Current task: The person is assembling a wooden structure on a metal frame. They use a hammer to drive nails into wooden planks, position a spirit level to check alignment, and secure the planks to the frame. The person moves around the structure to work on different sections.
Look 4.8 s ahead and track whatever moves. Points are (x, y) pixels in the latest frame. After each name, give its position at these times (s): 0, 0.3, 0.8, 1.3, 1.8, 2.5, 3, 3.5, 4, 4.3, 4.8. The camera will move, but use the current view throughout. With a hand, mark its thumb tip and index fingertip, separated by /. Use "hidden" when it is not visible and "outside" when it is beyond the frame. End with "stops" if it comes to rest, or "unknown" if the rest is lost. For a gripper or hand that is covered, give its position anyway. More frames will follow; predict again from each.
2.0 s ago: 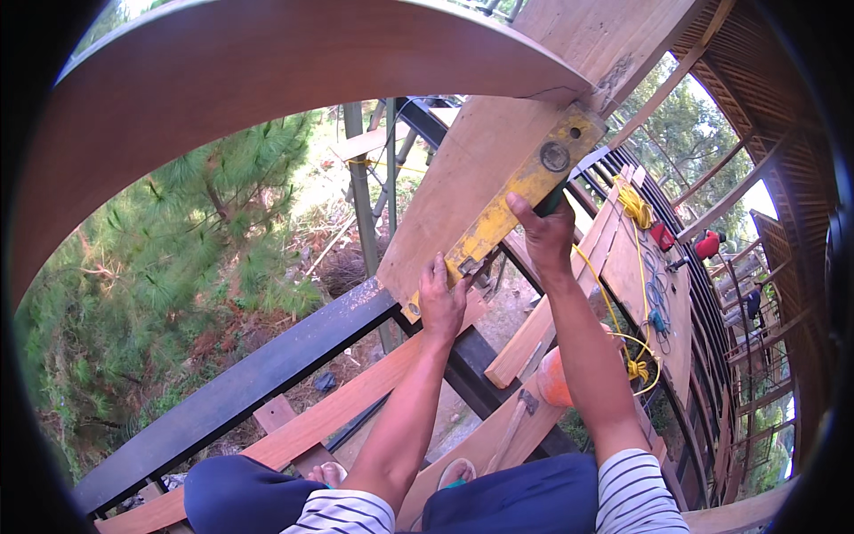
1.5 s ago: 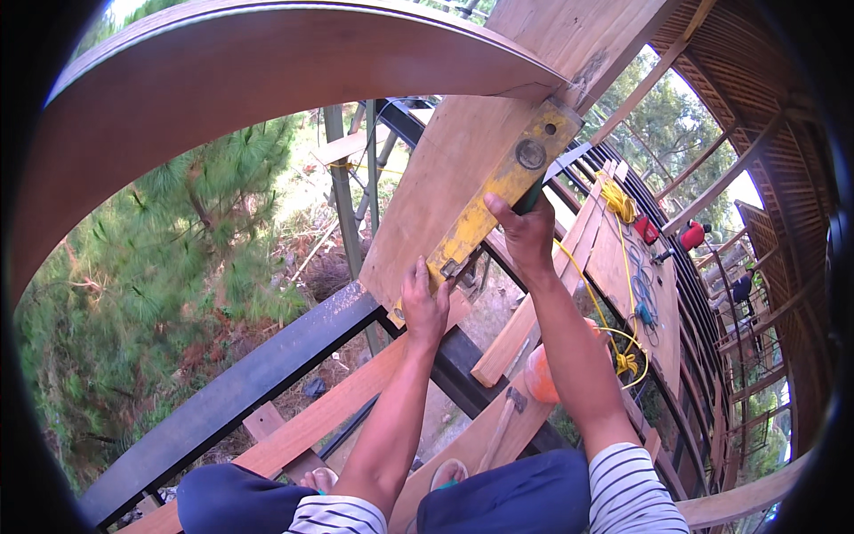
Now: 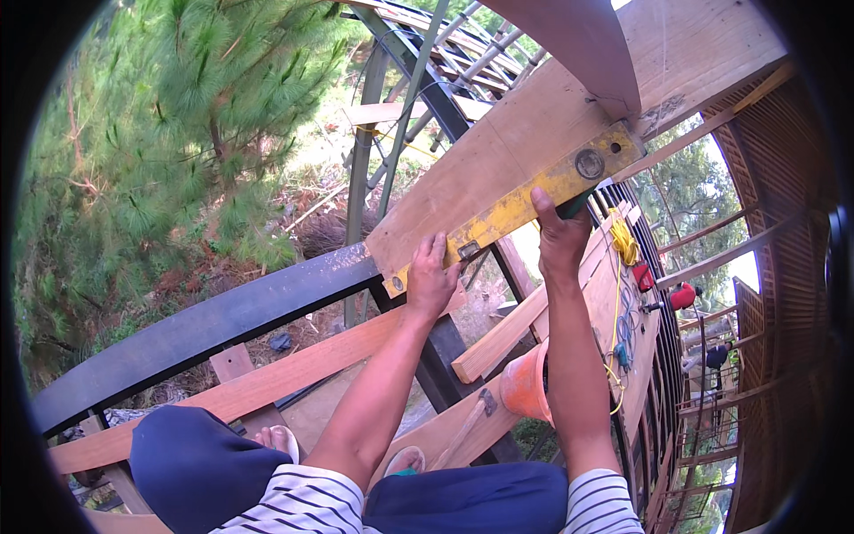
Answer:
green carpenter's pencil: (572, 206) (572, 206) (573, 207) (573, 207) (573, 207) (573, 206) (565, 256) (385, 228) (378, 234) (373, 247) hidden
left hand: (458, 263)/(440, 232) (460, 264)/(443, 233) (458, 265)/(442, 232) (456, 264)/(442, 232) (460, 265)/(443, 233) (459, 263)/(442, 231) (460, 265)/(442, 232) (464, 261)/(457, 242) (464, 257)/(453, 245) (464, 268)/(448, 246) (459, 265)/(435, 232)

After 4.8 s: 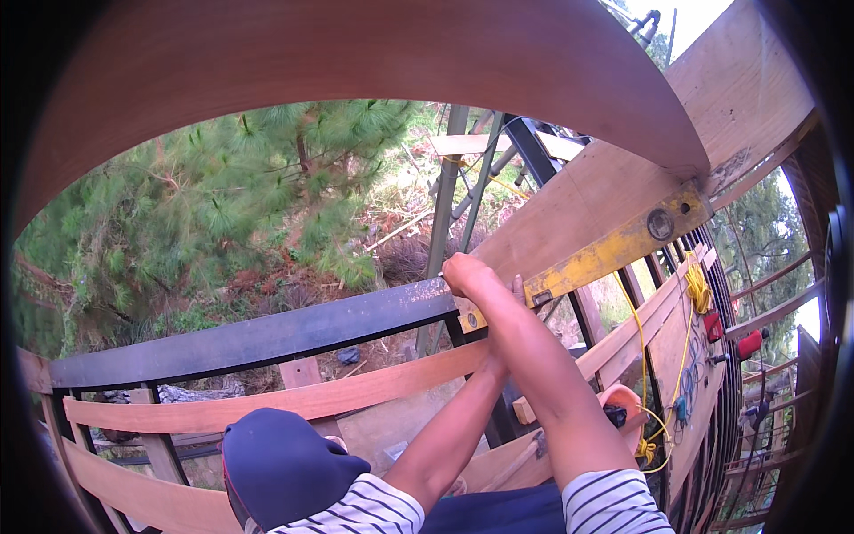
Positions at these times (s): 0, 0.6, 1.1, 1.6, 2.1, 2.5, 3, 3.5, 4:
yellow spirit level: (587, 263) (587, 250) (511, 192) (615, 369) (482, 485) (539, 399) (542, 328) (548, 334) (543, 340)
green carpenter's pencil: hidden hidden (449, 369) (500, 401) (527, 416) (540, 424) (544, 339) (551, 344) (475, 439)
left hand: (530, 308)/(510, 273) (526, 303)/(510, 268) (493, 282)/(492, 260) (564, 388)/(576, 375) (484, 488)/(483, 482) (536, 430)/(554, 415) (347, 456)/(343, 398) (385, 493)/(384, 435) (309, 428)/(311, 390)
right hand: (453, 285)/(450, 283) (436, 283)/(435, 281) (467, 382)/(472, 374) (609, 445)/(628, 443) (487, 533)/(498, 519) (531, 423)/(536, 419) (534, 348)/(544, 349) (534, 354)/(556, 349) (469, 439)/(470, 430)

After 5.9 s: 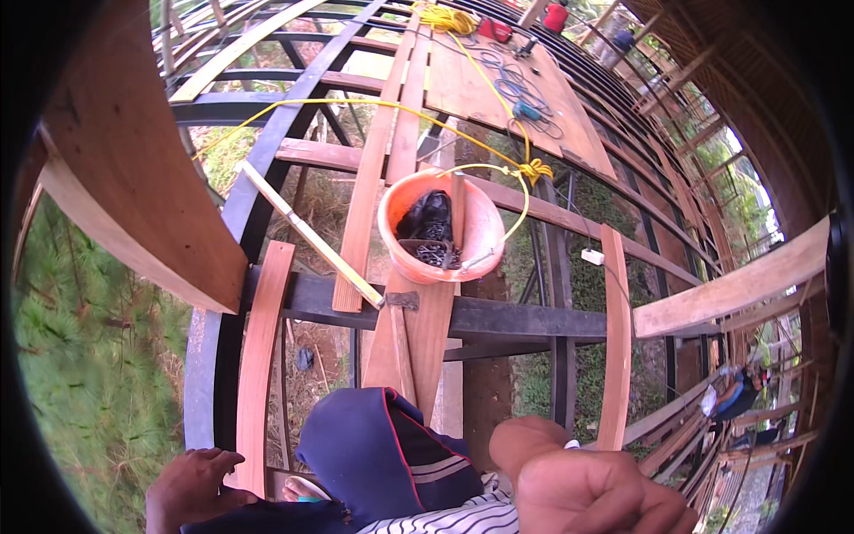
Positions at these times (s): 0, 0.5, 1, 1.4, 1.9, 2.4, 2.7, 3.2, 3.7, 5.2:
wooden-handled hatchet hammer: (402, 347) (402, 347) (402, 347) (395, 338) (434, 403) (496, 484) (533, 466) (454, 524) (340, 451) hidden
left hand: (258, 508)/(240, 472) (264, 449)/(274, 422) (263, 472)/(266, 433) (246, 499)/(234, 464) (252, 480)/(242, 456) outside unknown

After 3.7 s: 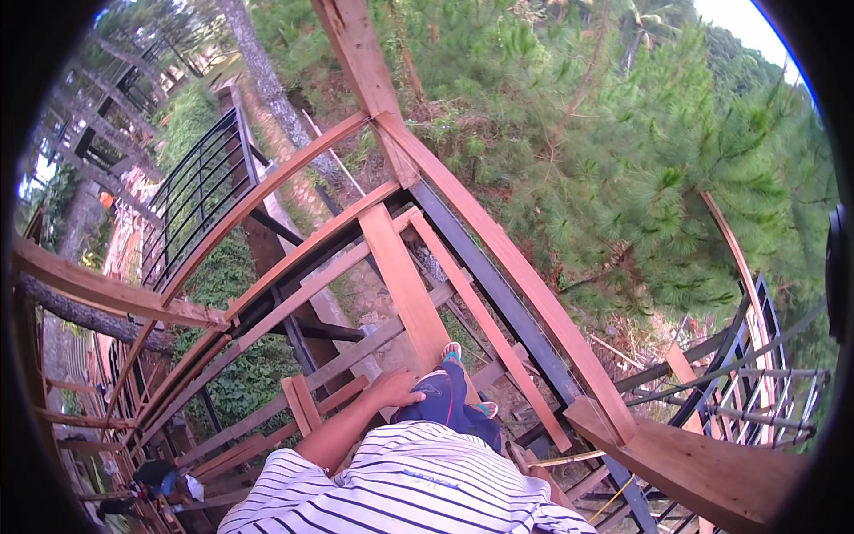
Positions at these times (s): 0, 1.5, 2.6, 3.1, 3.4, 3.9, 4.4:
wooden-handled hatchet hammer: (520, 461) (399, 230) (360, 253) (254, 301) (246, 341) (275, 346) (241, 277)
left hand: (422, 400)/(414, 379) (371, 384)/(381, 385) (371, 395)/(380, 395) (268, 416)/(278, 414) (240, 361)/(252, 351) (225, 322)/(231, 319) (250, 319)/(254, 323)
right hand: (514, 465)/(523, 463) (405, 235)/(415, 224) (363, 264)/(366, 253) (256, 302)/(264, 295) (249, 332)/(255, 329) (265, 313)/(266, 312) (247, 278)/(246, 273)

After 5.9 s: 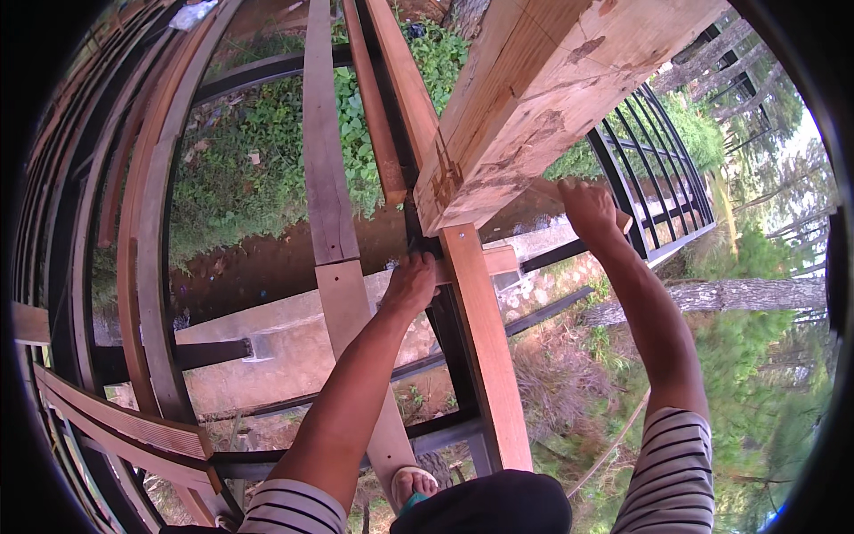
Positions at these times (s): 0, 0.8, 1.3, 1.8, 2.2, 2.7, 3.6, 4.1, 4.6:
wooden-handled hatchet hammer: (567, 198) (574, 221) (580, 335) (565, 329) (532, 327) (534, 329) (570, 315) (570, 269) (535, 288)
short wooden spacer block: (464, 264) (467, 271) (465, 270) (466, 270) (452, 271) (447, 268) (437, 269) (439, 267) (431, 267)
left hand: (434, 291)/(424, 264) (438, 283)/(423, 246) (420, 252)/(417, 265) (425, 253)/(422, 264) (415, 253)/(412, 263) (407, 253)/(403, 256) (402, 253)/(400, 257) (408, 254)/(407, 257) (399, 253)/(401, 257)
right hand: (573, 198)/(568, 190) (598, 231)/(594, 224) (575, 334)/(570, 342) (556, 328)/(552, 333) (548, 334)/(546, 339) (541, 345)/(538, 346) (559, 332)/(559, 332) (549, 290)/(557, 287) (552, 312)/(555, 300)

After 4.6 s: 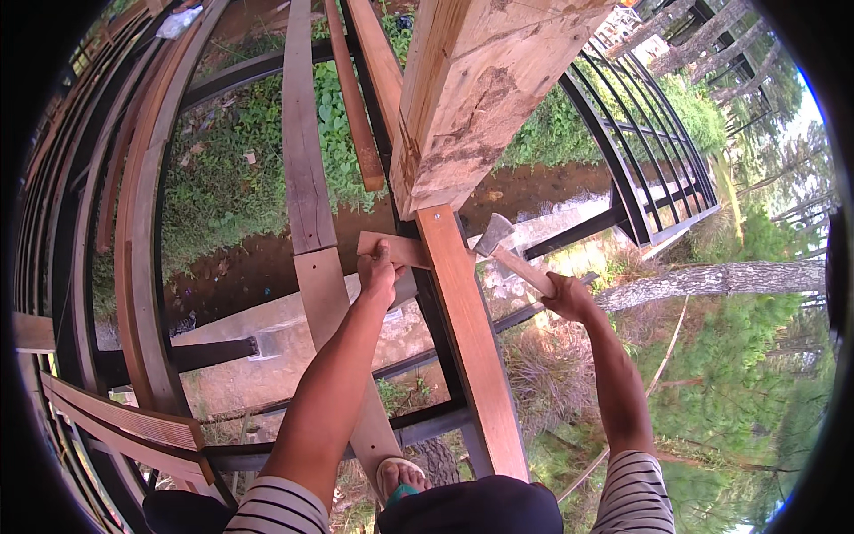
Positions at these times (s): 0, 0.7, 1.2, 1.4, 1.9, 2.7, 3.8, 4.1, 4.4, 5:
wooden-handled hatchet hammer: (527, 272) (527, 288) (554, 292) (535, 300) (512, 306) (560, 296) (501, 302) (516, 293) (571, 337) (536, 322)
short wooden spacer block: (415, 252) (411, 252) (404, 250) (406, 251) (404, 251) (404, 250) (402, 253) (395, 265) (394, 290) (389, 274)
left hand: (384, 239)/(387, 244) (380, 237)/(384, 242) (377, 229)/(381, 235) (387, 230)/(387, 237) (388, 231)/(387, 237) (395, 228)/(391, 234) (389, 230)/(389, 234) (376, 247)/(379, 254) (380, 282)/(382, 280) (383, 261)/(380, 263)
right hand: (545, 297)/(549, 285) (541, 316)/(549, 305) (535, 320)/(556, 312) (529, 326)/(543, 307) (526, 339)/(528, 300) (561, 301)/(549, 306) (496, 305)/(500, 315) (513, 298)/(514, 305) (569, 339)/(565, 349) (539, 329)/(536, 341)

